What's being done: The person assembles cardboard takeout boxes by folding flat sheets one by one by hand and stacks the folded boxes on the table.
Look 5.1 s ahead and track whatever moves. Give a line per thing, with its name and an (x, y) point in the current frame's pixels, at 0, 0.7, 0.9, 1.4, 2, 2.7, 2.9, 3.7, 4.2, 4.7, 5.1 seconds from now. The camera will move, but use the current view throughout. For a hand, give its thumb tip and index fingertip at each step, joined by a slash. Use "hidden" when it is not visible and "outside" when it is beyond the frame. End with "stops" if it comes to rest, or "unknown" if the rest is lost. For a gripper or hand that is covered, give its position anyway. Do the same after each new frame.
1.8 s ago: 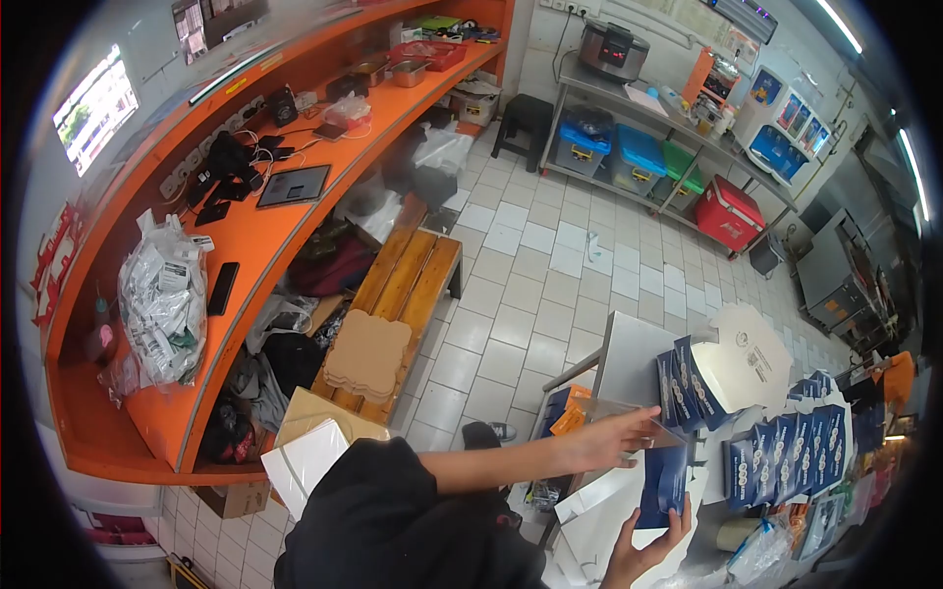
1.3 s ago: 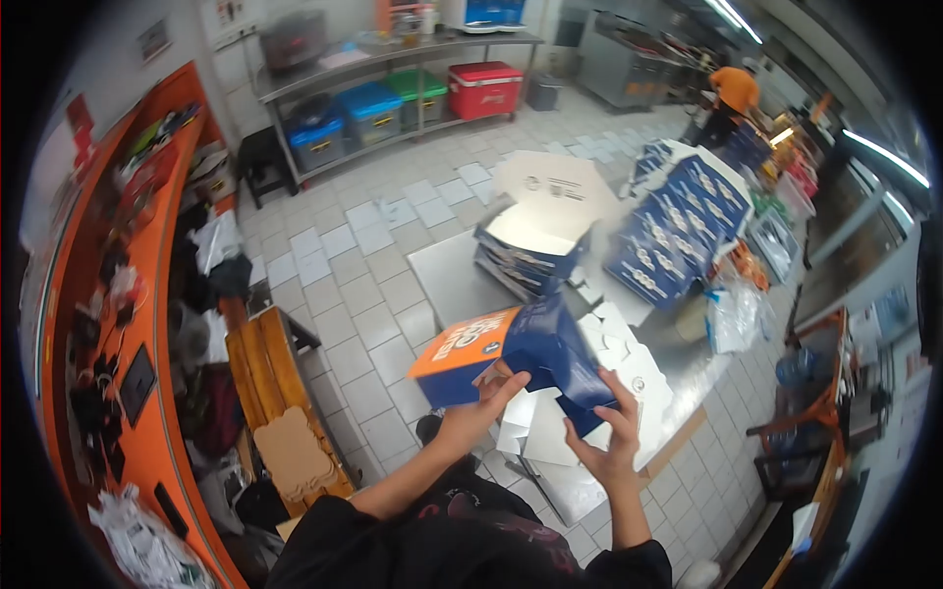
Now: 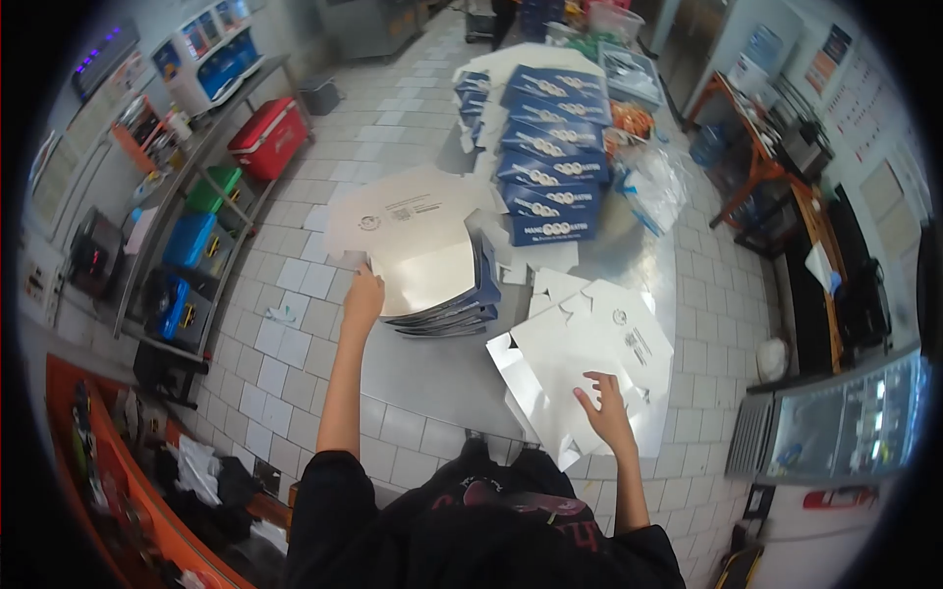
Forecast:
blue and orange takeout box: (420, 250) (424, 218) stops
blue and orange takeout box: (578, 358) (579, 361) (570, 383) (567, 387) (565, 366) (631, 434) (653, 428) (667, 392) (595, 364) (601, 377) (575, 360)
left hand: (382, 276)/(367, 271) (481, 357)/(504, 362) (517, 367)/(536, 372) (573, 401)/(563, 396) (586, 392)/(571, 389) (621, 468)/(650, 404) (620, 469)/(657, 409) (625, 456)/(640, 374) (522, 378)/(520, 337) (560, 383)/(551, 340) (595, 359)/(600, 359)
right hand: (571, 393)/(587, 372) (584, 424)/(581, 409) (579, 469)/(569, 441) (570, 469)/(555, 456) (613, 441)/(617, 445) (718, 397)/(682, 407) (723, 394)/(693, 406) (646, 420)/(656, 422) (690, 393)/(696, 379) (635, 374)/(666, 370) (620, 443)/(667, 374)

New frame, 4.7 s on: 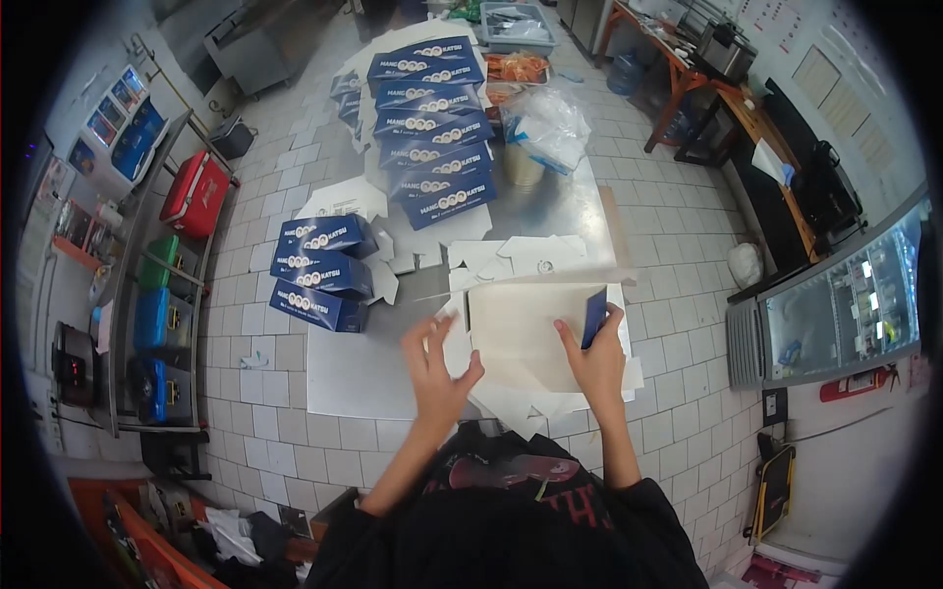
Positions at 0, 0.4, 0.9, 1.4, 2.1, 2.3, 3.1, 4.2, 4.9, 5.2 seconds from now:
blue and orange takeout box: (330, 230) (330, 230) (330, 230) (330, 230) (330, 230) (330, 230) (330, 230) (321, 229) (346, 312) (325, 291)
blue and orange takeout box: (538, 336) (497, 328) (469, 316) (458, 335) (512, 323) (508, 327) (477, 310) (483, 315) stops
stack of nested blue takeout boxes: (323, 274) (323, 274) (323, 274) (323, 274) (323, 274) (323, 274) (323, 274) (336, 276) (377, 334) (361, 315)
left hand: (472, 357)/(442, 317) (495, 324)/(506, 322) (468, 318)/(478, 296) (451, 351)/(457, 327) (490, 358)/(489, 368) (481, 367)/(470, 381) (431, 312)/(443, 313) (264, 234)/(280, 236) (293, 353)/(287, 328) (268, 337)/(275, 322)
right hand: (555, 327)/(595, 312) (537, 410)/(552, 326) (531, 376)/(520, 332) (520, 390)/(509, 359) (559, 379)/(561, 356) (570, 386)/(573, 369) (460, 363)/(475, 337) (361, 242)/(377, 228) (374, 351)/(392, 324) (479, 333)/(484, 325)

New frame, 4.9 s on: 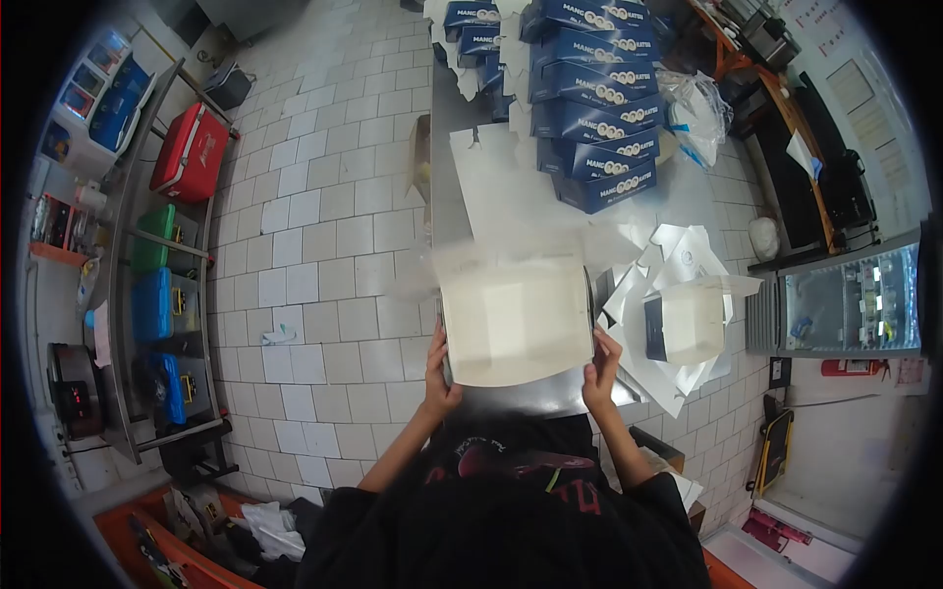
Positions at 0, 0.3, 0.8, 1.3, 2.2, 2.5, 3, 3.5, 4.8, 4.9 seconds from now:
blue and orange takeout box: (690, 321) (693, 325) (763, 286) (561, 335) (534, 323) (550, 298) (550, 298) (550, 298) (474, 221) (490, 262)
blue and orange takeout box: (656, 339) (656, 339) (656, 339) (656, 339) (656, 339) (656, 339) (656, 339) (682, 314) (671, 303) (671, 303)
stack of nested blue takeout boxes: (516, 324) (503, 305) (493, 315) (493, 315) (509, 330) (523, 319) (523, 319) (523, 319) (498, 284) (509, 318)
left hand: (458, 376)/(443, 343) (436, 368)/(430, 341) (448, 348)/(428, 328) (449, 351)/(436, 331) (448, 352)/(435, 332) (460, 353)/(421, 335) (632, 349)/(620, 336) (638, 369)/(617, 358) (496, 340)/(428, 320) (504, 361)/(437, 342)
right hand: (585, 364)/(595, 330) (688, 338)/(693, 331) (773, 329)/(776, 323) (637, 343)/(646, 325) (607, 325)/(608, 302) (638, 342)/(652, 307) (658, 392)/(661, 365) (697, 382)/(688, 372) (518, 218)/(520, 186) (556, 293)/(562, 258)

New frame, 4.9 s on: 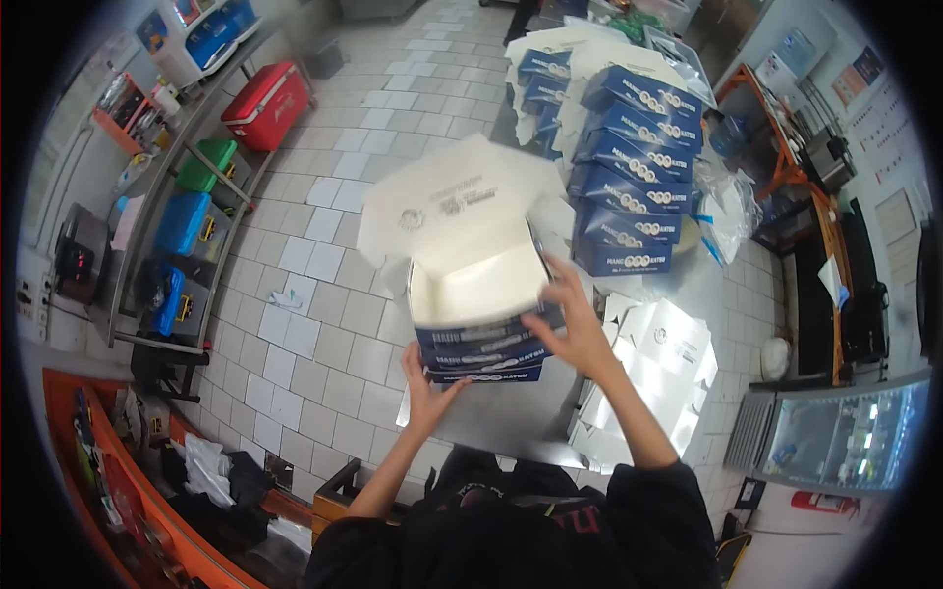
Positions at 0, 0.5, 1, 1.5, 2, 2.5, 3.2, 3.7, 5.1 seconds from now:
blue and orange takeout box: (474, 272) (567, 325) (584, 305) stops
blue and orange takeout box: (651, 380) (651, 380) (651, 380) (651, 380) (649, 395) (677, 405) (664, 420) (656, 420) (748, 459)
stack of nested blue takeout boxes: (482, 336) (559, 352) (572, 364) stops
left hand: (469, 379)/(417, 341) (504, 398)/(489, 355) (466, 350)/(458, 323) (580, 440)/(580, 415) (606, 452)/(608, 418) (604, 422)/(607, 404) (643, 438)/(651, 437) (658, 440)/(644, 426) (676, 510)/(734, 488)
right hand: (526, 322)/(541, 293) (631, 368)/(647, 336) (574, 423)/(615, 408) (651, 436)/(676, 429) (669, 450)/(690, 445) (712, 458)/(719, 452) (690, 473)/(697, 466) (639, 523)/(663, 501) (756, 496)/(764, 474)

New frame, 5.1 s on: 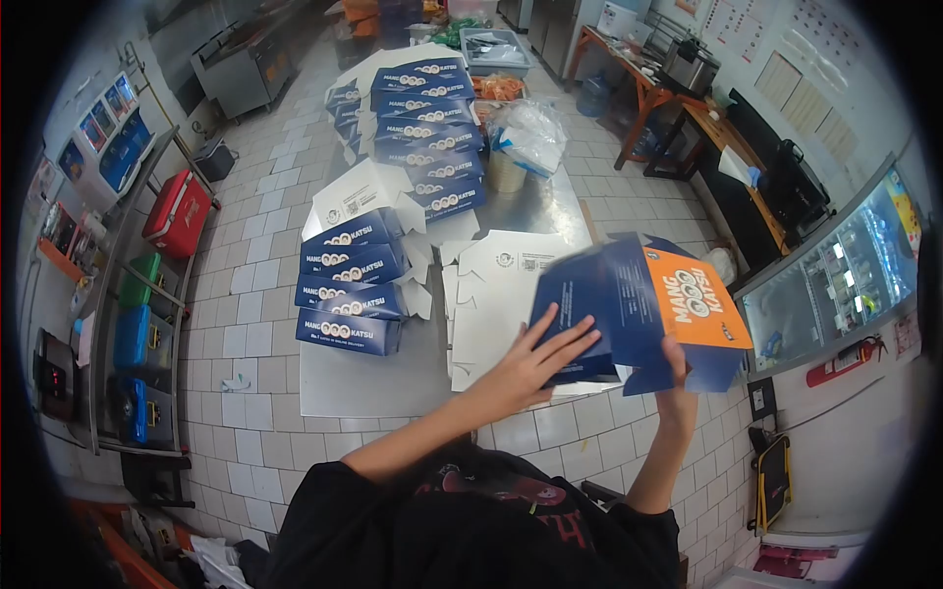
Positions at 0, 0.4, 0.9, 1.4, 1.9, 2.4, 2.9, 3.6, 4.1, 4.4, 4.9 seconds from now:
blue and orange takeout box: (351, 228) (351, 228) (351, 228) (351, 228) (351, 228) (351, 228) (351, 228) (351, 228) (351, 228) (351, 228) (352, 248)
blue and orange takeout box: (634, 314) (610, 334) (606, 354) (533, 337) (524, 302) (552, 352) (552, 340) (561, 331) (493, 313) (477, 275) (362, 152)
left hand: (551, 393)/(593, 332) (548, 388)/(577, 315) (543, 390)/(529, 308) (456, 339)/(462, 308) (558, 385)/(548, 365) (550, 313)/(565, 307) (552, 310)/(568, 309) (549, 333)/(529, 331) (541, 323)/(531, 321) (488, 357)/(508, 325) (323, 308)/(305, 281)
right hand: (660, 342)/(666, 320) (611, 368)/(617, 371) (602, 373)/(613, 352) (592, 388)/(601, 340) (558, 393)/(590, 354) (555, 427)/(608, 387) (571, 419)/(591, 384) (600, 400)/(640, 386) (540, 383)/(585, 344) (543, 320)/(563, 293) (392, 145)/(405, 140)

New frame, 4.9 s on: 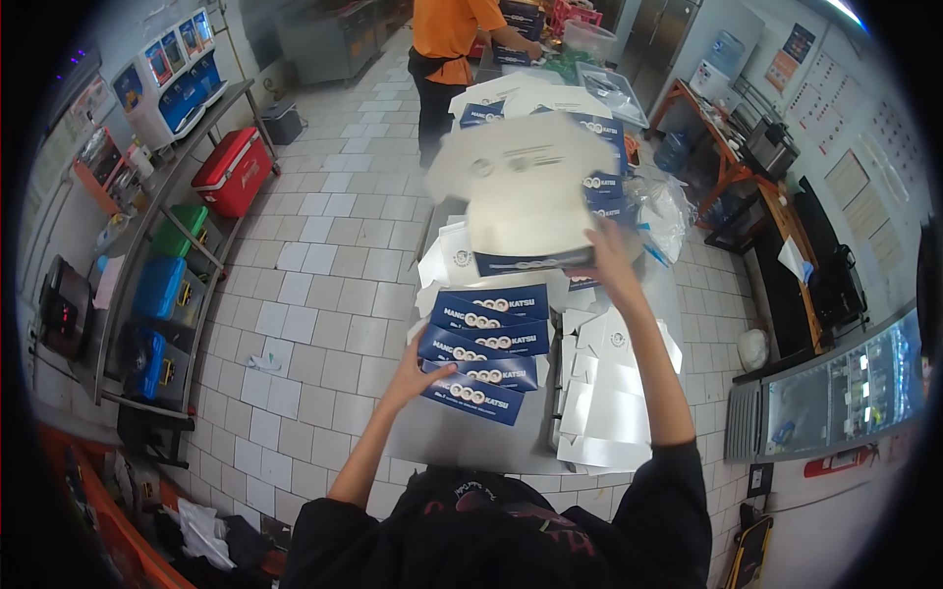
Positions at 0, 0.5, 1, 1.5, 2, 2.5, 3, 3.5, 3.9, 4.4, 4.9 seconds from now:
blue and orange takeout box: (491, 305) (496, 343) (495, 350) (494, 360) (492, 372) (492, 372) (492, 372) (492, 372) (492, 372) hidden hidden
blue and orange takeout box: (530, 209) (484, 288) (480, 391) (485, 378) (646, 332) (660, 362) (651, 376) (671, 377) (657, 377) (523, 362) (501, 356)
stack of nested blue takeout boxes: (483, 350) (488, 369) (479, 406) (467, 390) (494, 390) (494, 390) (494, 390) (494, 390) (494, 390) (494, 390) hidden
left hand: (458, 370)/(429, 327) (457, 400)/(427, 357) (449, 441)/(443, 411) (406, 387)/(400, 350) (423, 388)/(408, 353) (423, 381)/(422, 354) (441, 384)/(437, 361) (455, 387)/(450, 365) (458, 384)/(448, 361) (433, 364)/(441, 358) (417, 362)/(413, 340)
right hand: (589, 230)/(588, 220) (536, 266)/(543, 273) (517, 431)/(534, 391) (555, 427)/(565, 408) (667, 425)/(686, 413) (657, 445)/(673, 436) (610, 441)/(618, 421) (609, 438)/(623, 422) (635, 450)/(650, 431) (590, 407)/(604, 392) (561, 421)/(589, 398)

